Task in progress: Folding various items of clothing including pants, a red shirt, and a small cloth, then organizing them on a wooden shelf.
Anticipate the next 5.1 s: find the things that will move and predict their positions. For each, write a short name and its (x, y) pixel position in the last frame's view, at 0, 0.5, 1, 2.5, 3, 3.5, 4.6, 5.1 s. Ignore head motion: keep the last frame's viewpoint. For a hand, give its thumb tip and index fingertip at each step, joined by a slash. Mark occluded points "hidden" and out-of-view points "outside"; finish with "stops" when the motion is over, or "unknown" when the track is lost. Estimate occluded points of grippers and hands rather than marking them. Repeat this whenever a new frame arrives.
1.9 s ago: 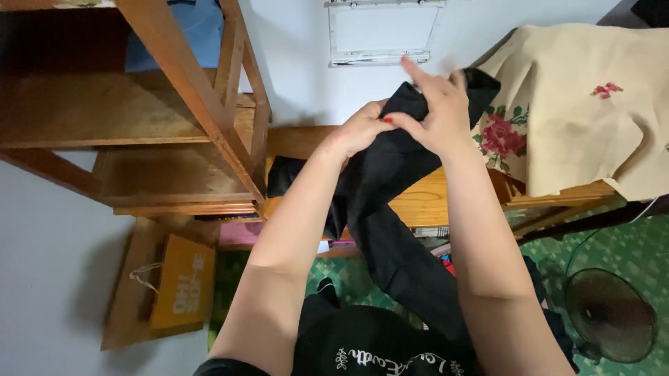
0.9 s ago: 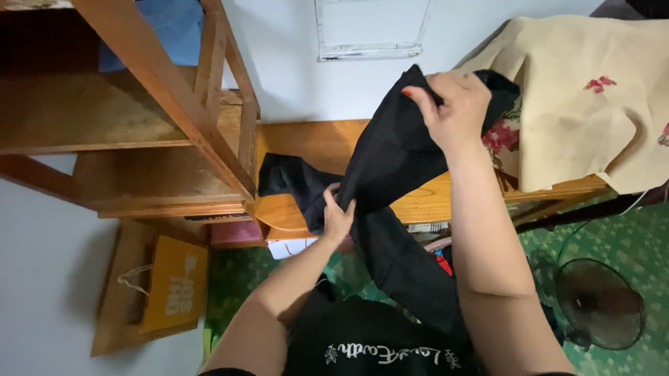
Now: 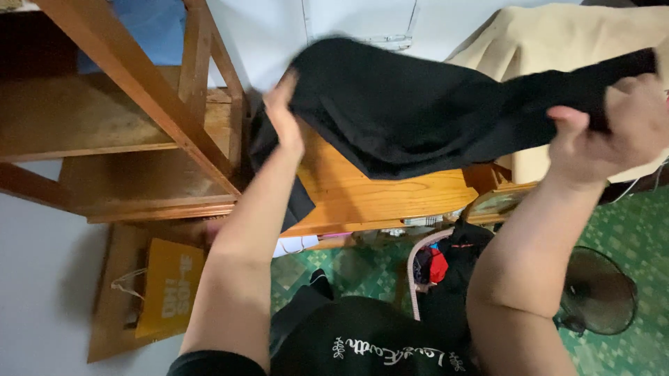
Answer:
black pants: (402, 115) (417, 196) (406, 182) (378, 162) (381, 126) (363, 50) (399, 202) (409, 197)
left hand: (291, 78)/(289, 66) (380, 243)/(374, 230) (395, 242)/(395, 230) (338, 105)/(346, 95) (317, 68)/(319, 52) (297, 3)/(302, 8) (352, 182)/(335, 171) (389, 187)/(383, 189)
right hand: (549, 113)/(599, 120) (419, 142)/(449, 130) (394, 86)/(416, 82) (463, 113)/(433, 114) (469, 80)/(462, 60) unknown

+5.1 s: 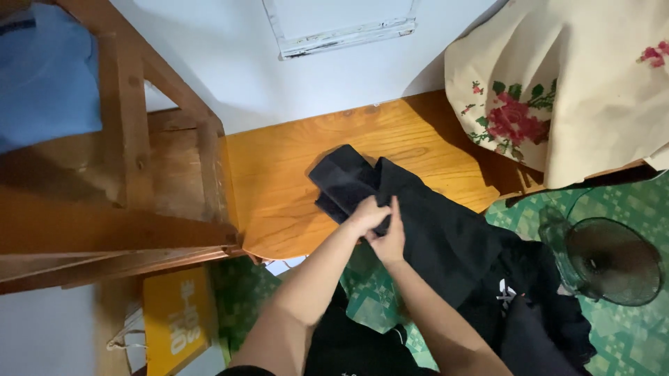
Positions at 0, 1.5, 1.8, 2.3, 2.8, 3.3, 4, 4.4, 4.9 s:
black pants: (418, 217) (418, 207) (419, 209) (429, 195) (487, 187) (506, 243) (381, 262) (377, 261) (416, 171)
left hand: (393, 207)/(386, 205) (345, 196)/(338, 190) (344, 199)/(326, 197) (415, 189)/(417, 170) (473, 209)/(476, 173) (456, 260)/(461, 188) (363, 236)/(390, 205) (350, 216)/(369, 197) (360, 169)/(351, 148)
right hand: (368, 233)/(395, 197) (431, 206)/(440, 205) (441, 208)/(452, 208) (421, 214)/(418, 208) (450, 208)/(471, 205) (406, 291)/(442, 239) (433, 228)/(434, 188) (434, 212)/(438, 176) (461, 169)/(493, 125)

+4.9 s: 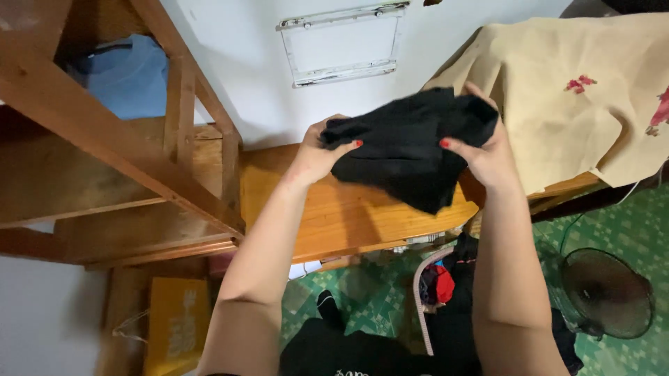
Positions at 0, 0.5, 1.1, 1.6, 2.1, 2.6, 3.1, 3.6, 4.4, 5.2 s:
black pants: (406, 146) (372, 200) (377, 186) (381, 186) (380, 185) (381, 183) (381, 189) (383, 191) (371, 200) (375, 193)
left hand: (364, 145)/(357, 131) (335, 259)/(351, 241) (344, 214)/(342, 213) (346, 196)/(346, 199) (342, 204)/(339, 197) (378, 206)/(372, 189) (337, 204)/(354, 190) (343, 203)/(352, 191) (343, 216)/(334, 222) (371, 190)/(368, 177)
right hand: (438, 144)/(457, 110) (396, 262)/(380, 246) (396, 223)/(401, 221) (405, 197)/(414, 202) (410, 192)/(422, 194) (379, 209)/(385, 192) (419, 210)/(400, 195) (424, 214)/(412, 196) (404, 207)/(411, 208) (372, 191)/(378, 178)

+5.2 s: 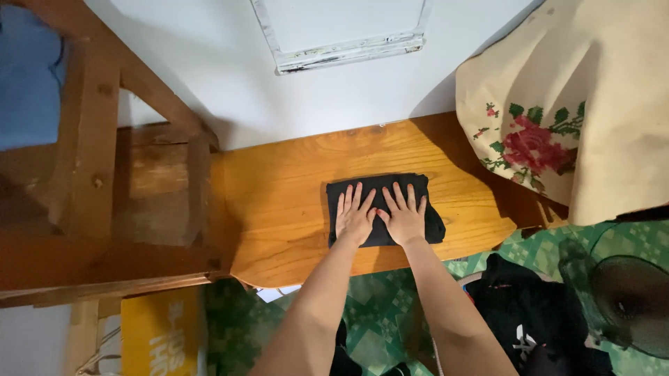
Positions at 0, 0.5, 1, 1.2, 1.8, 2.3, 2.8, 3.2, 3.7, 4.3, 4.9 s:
black pants: (380, 210) (378, 208) (380, 207) (381, 207) (381, 222) (361, 282) (303, 360) outside (191, 373) (192, 323) (188, 310)
left hand: (376, 207)/(372, 189) (357, 194)/(337, 179) (371, 204)/(365, 185) (363, 197)/(350, 180) (358, 206)/(328, 208) (329, 256)/(308, 265) (266, 333)/(258, 344) (202, 367)/(202, 374) (157, 361)/(160, 362) (163, 316)/(164, 317) (167, 303)/(169, 300)
right hand: (378, 207)/(384, 189) (389, 194)/(405, 176) (378, 203)/(380, 184) (388, 192)/(398, 174) (396, 210)/(420, 187) (376, 266)/(396, 236) (318, 329)/(332, 291) (280, 327)/(285, 311) (230, 329)/(232, 325) (224, 287)/(226, 282) (220, 287)/(222, 285)

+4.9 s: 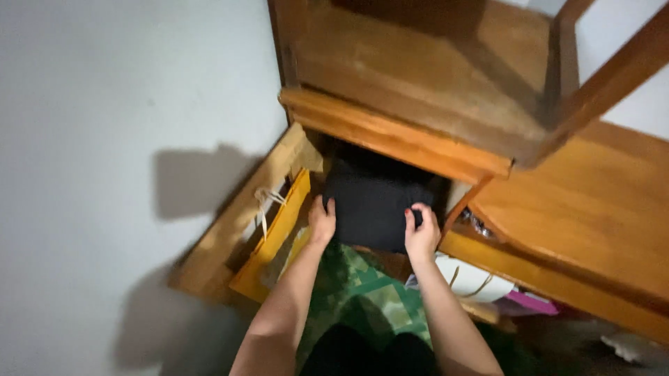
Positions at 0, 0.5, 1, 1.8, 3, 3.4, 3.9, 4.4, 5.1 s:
black pants: (372, 209) (374, 220) (372, 222) (376, 189) (391, 179) stops
left hand: (330, 198)/(326, 200) (333, 194)/(329, 197) (331, 198)/(329, 201) (337, 159)/(331, 157) (364, 174)/(350, 153) (393, 203)/(377, 176) (495, 242)/(489, 208) (525, 244)/(522, 203) (559, 241)/(552, 193)
right hand: (408, 211)/(414, 208) (410, 212)/(416, 210) (407, 217)/(414, 214) (421, 187)/(426, 174) (406, 182)/(423, 163) (414, 224)/(426, 204) (497, 245)/(531, 231) (501, 256)/(531, 234) (564, 240)/(612, 228)

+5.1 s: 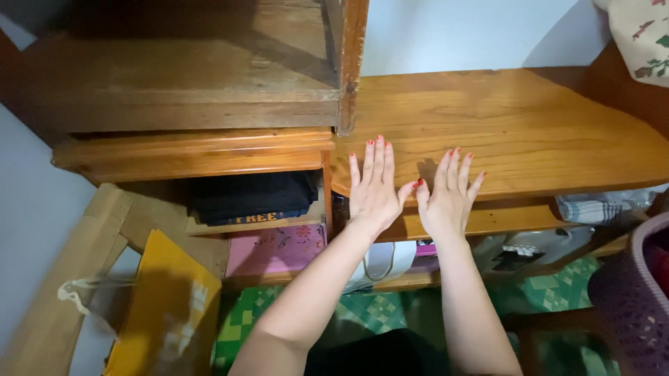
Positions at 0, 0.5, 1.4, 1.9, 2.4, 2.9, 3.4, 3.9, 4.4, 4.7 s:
left hand: (415, 183)/(389, 144) (408, 183)/(384, 146) (410, 183)/(388, 142) (411, 197)/(383, 165) (467, 213)/(416, 152) (549, 236)/(489, 145) outside/(655, 145) outside outside outside
right hand: (421, 181)/(447, 152) (422, 183)/(447, 154) (418, 184)/(432, 152) (412, 192)/(429, 166) (464, 222)/(493, 181) (585, 248)/(629, 196) outside outside outside outside

